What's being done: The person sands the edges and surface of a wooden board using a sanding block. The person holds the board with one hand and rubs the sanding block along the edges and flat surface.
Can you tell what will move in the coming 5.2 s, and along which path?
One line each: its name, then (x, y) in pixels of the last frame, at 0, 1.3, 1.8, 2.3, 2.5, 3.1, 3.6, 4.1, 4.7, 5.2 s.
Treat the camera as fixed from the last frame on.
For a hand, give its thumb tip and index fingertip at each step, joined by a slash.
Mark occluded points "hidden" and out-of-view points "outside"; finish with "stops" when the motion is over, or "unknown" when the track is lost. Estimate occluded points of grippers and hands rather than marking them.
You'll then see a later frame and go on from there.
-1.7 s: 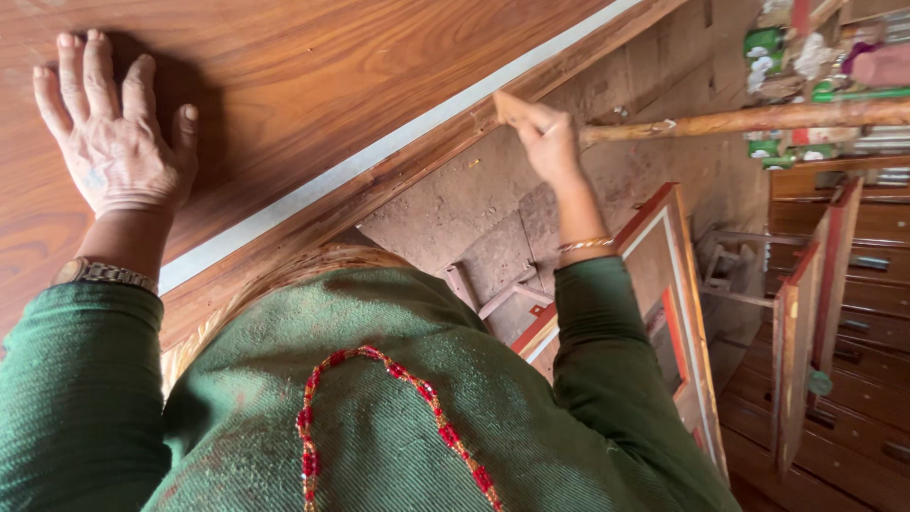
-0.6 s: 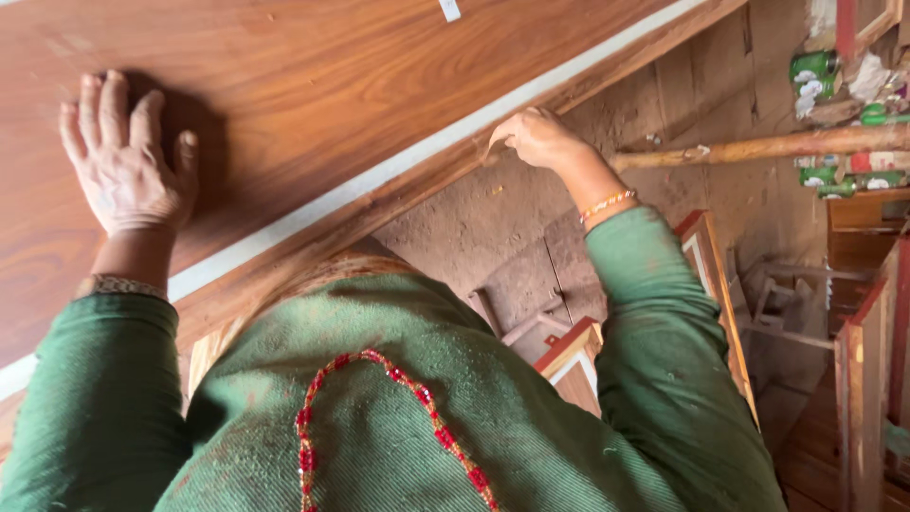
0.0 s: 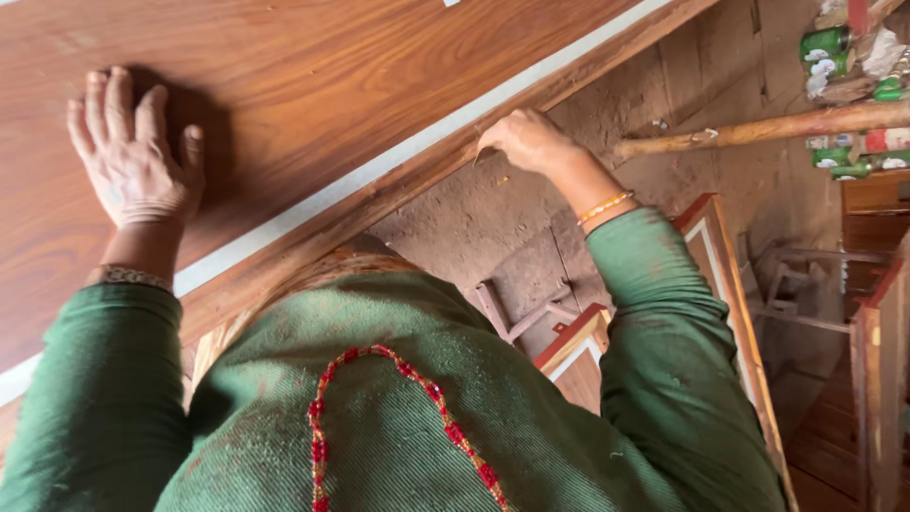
small flat brown sanding block (scraper): (482, 148) (560, 81) (529, 106) (483, 137) (445, 157) (451, 165) (444, 167) (420, 166) (498, 135) (539, 103)
left hand: (197, 120)/(161, 85) (196, 116)/(161, 81) (226, 118)/(199, 89) (241, 106)/(212, 72) (242, 108)/(213, 74) (241, 106)/(212, 75) (230, 112)/(204, 75) (233, 108)/(204, 69) (202, 94)/(192, 73) (60, 161)/(20, 121)
right hand: (502, 136)/(479, 141) (559, 86)/(566, 75) (530, 109)/(539, 99) (484, 144)/(478, 130) (454, 167)/(437, 152) (455, 177)/(441, 161) (467, 171)/(442, 163) (446, 158)/(425, 167) (496, 139)/(480, 131) (542, 110)/(543, 96)

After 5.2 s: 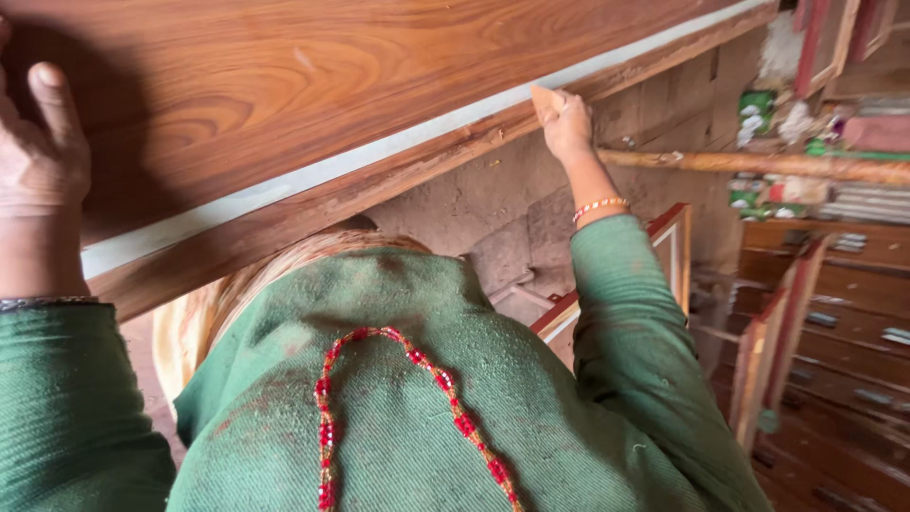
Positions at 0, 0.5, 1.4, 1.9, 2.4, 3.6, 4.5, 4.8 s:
small flat brown sanding block (scraper): (545, 102) (529, 125) (573, 171) (542, 167) (544, 159) (560, 140) (504, 152) (502, 148)
left hand: (55, 90)/(12, 38) (147, 66)/(116, 35) unknown
right hand: (547, 110)/(549, 97) (526, 129)/(525, 117) (577, 180)/(578, 161) (551, 174)/(549, 156) (556, 163)/(559, 144) (563, 145)/(549, 124) (519, 156)/(511, 137) (518, 157)/(513, 139)

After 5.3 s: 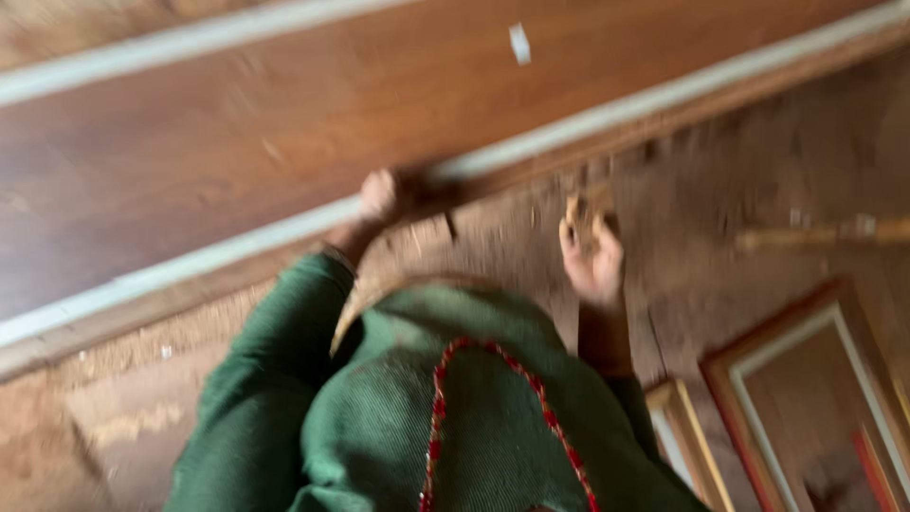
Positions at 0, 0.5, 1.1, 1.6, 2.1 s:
small flat brown sanding block (scraper): (589, 212) (594, 232) (590, 178) (565, 178) (601, 181)
left hand: (413, 193)/(417, 184) (383, 250)/(388, 244) (375, 303)/(381, 292) (367, 319)/(370, 313) (313, 380)/(309, 377)
right hand: (599, 225)/(593, 208) (604, 232)/(596, 217) (608, 187)/(600, 183) (590, 188)/(582, 189) (582, 231)/(567, 246)

